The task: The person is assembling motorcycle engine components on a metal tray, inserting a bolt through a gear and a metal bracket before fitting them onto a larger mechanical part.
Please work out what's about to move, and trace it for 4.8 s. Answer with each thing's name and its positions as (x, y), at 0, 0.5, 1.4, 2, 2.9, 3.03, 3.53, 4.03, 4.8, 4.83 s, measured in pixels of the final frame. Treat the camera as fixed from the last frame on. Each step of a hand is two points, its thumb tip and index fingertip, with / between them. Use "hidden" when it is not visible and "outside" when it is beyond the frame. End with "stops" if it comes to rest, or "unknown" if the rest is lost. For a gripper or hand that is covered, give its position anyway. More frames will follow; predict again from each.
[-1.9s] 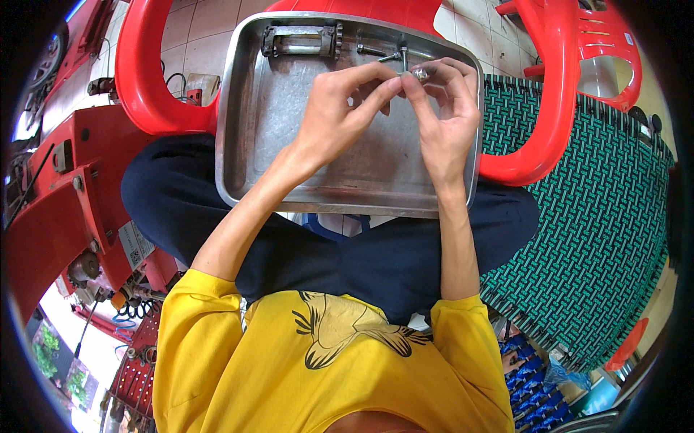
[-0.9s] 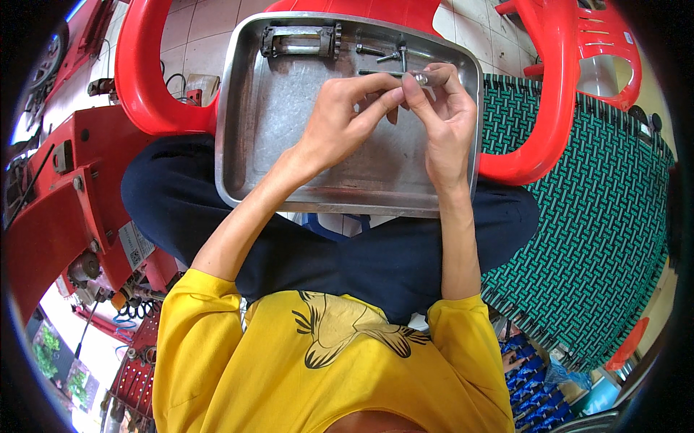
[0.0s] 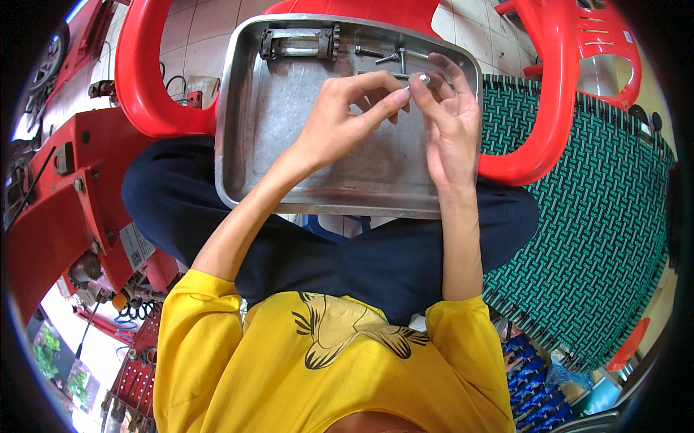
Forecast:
short silver bolt: (421, 80) (420, 90) (400, 90) (398, 78) (390, 57) (385, 56) (388, 57) (412, 80) stops
small silver nut: hidden hidden hidden hidden (399, 53) (391, 52) (394, 54) (411, 80) (405, 81) (405, 81)
left hand: (407, 97)/(405, 106) (405, 99)/(403, 123) (382, 94)/(386, 88) (381, 83)/(379, 85) (379, 67)/(378, 76) (377, 66)/(377, 73) (380, 68)/(378, 73) (402, 94)/(395, 90) (402, 81)/(387, 80) (397, 77)/(384, 78)
right hand: (408, 84)/(425, 54) (408, 93)/(417, 56) (403, 90)/(419, 69) (410, 86)/(417, 58) (419, 75)/(411, 62) (426, 76)/(412, 60) (444, 74)/(420, 87) (433, 75)/(409, 72) (426, 81)/(404, 74) (425, 81)/(404, 74)

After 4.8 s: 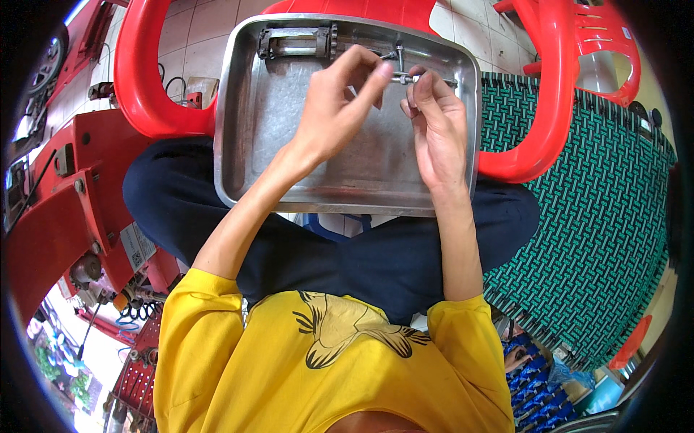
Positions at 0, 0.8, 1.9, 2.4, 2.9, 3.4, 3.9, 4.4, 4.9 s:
small silver nut: (402, 78) (403, 79) (410, 92) (412, 93) (414, 95) (411, 90) (420, 81) (420, 81) hidden
left hand: (394, 75)/(382, 76) (396, 79)/(398, 84) (395, 79)/(393, 91) (398, 82)/(396, 76) (407, 102)/(400, 84) (407, 105)/(401, 92) (399, 83)/(395, 82) (402, 90)/(397, 74) (385, 73)/(380, 92)
right hand: (423, 78)/(401, 71) (431, 80)/(404, 72) (441, 73)/(403, 75) (438, 74)/(404, 74) (436, 74)/(404, 72) (438, 74)/(404, 73) (441, 77)/(408, 73) (440, 74)/(406, 71) (415, 75)/(392, 81)

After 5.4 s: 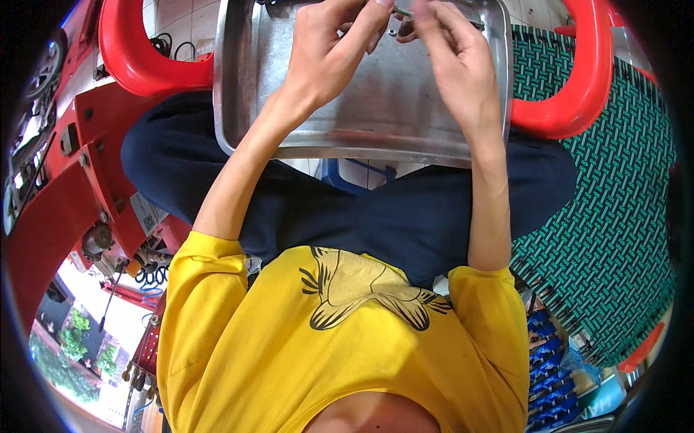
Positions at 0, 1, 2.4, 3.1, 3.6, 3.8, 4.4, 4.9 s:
short silver bolt: (401, 12) (396, 14) (405, 6) (405, 7) (408, 10) (410, 14) (412, 19) (411, 23)
small silver nut: hidden hidden (397, 3) (394, 4) (395, 4) (397, 6) (410, 16) (410, 23)
left hand: outside/(371, 31) (388, 10)/(384, 23) (391, 14)/outside (395, 16)/outside (396, 14)/outside (394, 14)/outside (399, 23)/(404, 2) (408, 34)/(399, 10)
right hand: (397, 29)/(404, 15) (409, 5)/(409, 15) (409, 13)/(421, 4) (410, 12)/outside (414, 7)/outside (422, 3)/outside (431, 2)/outside (423, 11)/outside

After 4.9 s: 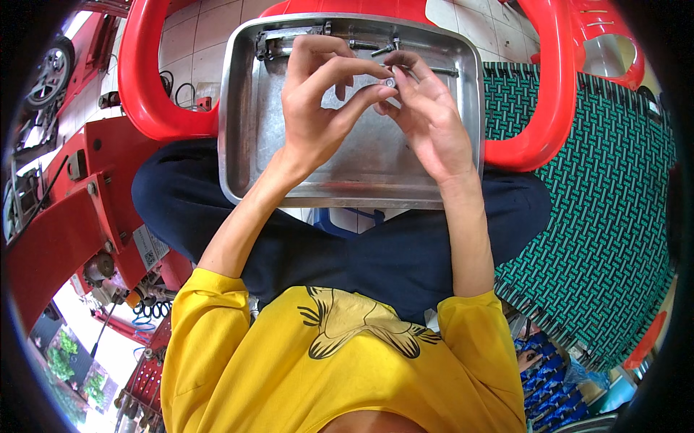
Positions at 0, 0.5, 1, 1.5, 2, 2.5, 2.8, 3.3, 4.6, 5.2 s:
short silver bolt: (390, 83) (389, 87) (409, 78) (413, 77) (402, 67) (380, 112) (358, 137) hidden (360, 96) (360, 96)
small silver nut: (389, 83) (389, 87) (407, 78) (410, 80) hidden hidden hidden hidden hidden hidden
left hand: (388, 93)/(380, 73) (396, 109)/(382, 74) (406, 120)/(381, 86) (402, 112)/(383, 85) (369, 66)/(352, 45) (334, 41)/(325, 37) (346, 48)/(330, 41) (366, 64)/(344, 38) (322, 187)/(310, 174) (317, 197)/(305, 186)
right hand: (400, 73)/(384, 57) (398, 79)/(384, 58) (420, 67)/(408, 52) (424, 64)/(410, 50) (410, 67)/(405, 55) (374, 120)/(371, 100) (362, 135)/(353, 117) (361, 132)/(361, 113) (397, 207)/(403, 191) (398, 199)/(405, 189)

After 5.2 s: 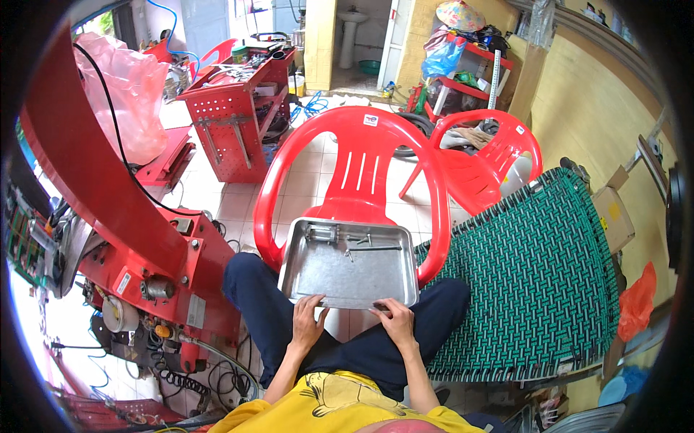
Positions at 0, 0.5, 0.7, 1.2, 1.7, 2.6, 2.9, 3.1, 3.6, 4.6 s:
small silver nut: (345, 254) (345, 254) (345, 254) (345, 254) (345, 254) (346, 242) (353, 241) (359, 241) (364, 240) (364, 231)
left hand: (328, 310)/(323, 297) (321, 313)/(313, 296) (321, 312)/(314, 296) (308, 314)/(298, 295) (315, 296)/(303, 287) (350, 246)/(346, 239) (356, 248)/(348, 242) (357, 247)/(355, 240) (354, 246)/(357, 238) (360, 238)/(359, 230)
right hand: (375, 310)/(379, 304) (388, 311)/(392, 301) (392, 312)/(396, 305) (383, 327)/(387, 307) (377, 293)/(381, 282) (371, 247)/(369, 245) (356, 238)/(363, 237) (361, 239)/(364, 238) (367, 232)/(368, 246) (364, 236)/(363, 225)

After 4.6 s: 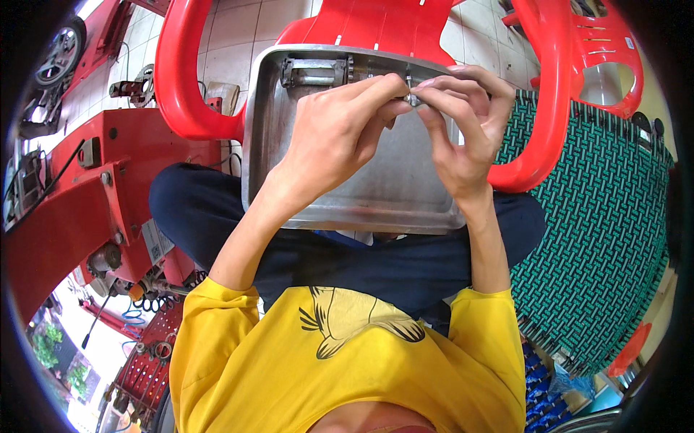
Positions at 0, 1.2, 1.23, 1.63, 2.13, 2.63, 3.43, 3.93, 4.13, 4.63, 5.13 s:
small silver nut: (412, 100) (414, 104) (409, 100) (409, 98) (412, 96) (409, 106) (421, 109) (423, 114) (427, 105) (430, 111) (420, 108)
left hand: (400, 111)/(400, 93) (384, 105)/(394, 94) (383, 104)/(394, 93) (380, 101)/(392, 90) (381, 102)/(391, 88) (381, 107)/(390, 100) (389, 113)/(396, 108) (388, 112)/(395, 107) (384, 106)/(391, 101) (389, 110)/(394, 107) (384, 106)/(391, 103)
right hand: (409, 105)/(413, 88) (415, 100)/(420, 103) (410, 103)/(416, 103) (411, 99)/(416, 93) (407, 103)/(431, 73) (416, 106)/(420, 96) (424, 114)/(426, 109) (412, 133)/(422, 101) (435, 109)/(431, 105) (471, 102)/(431, 118) (425, 114)/(443, 88)

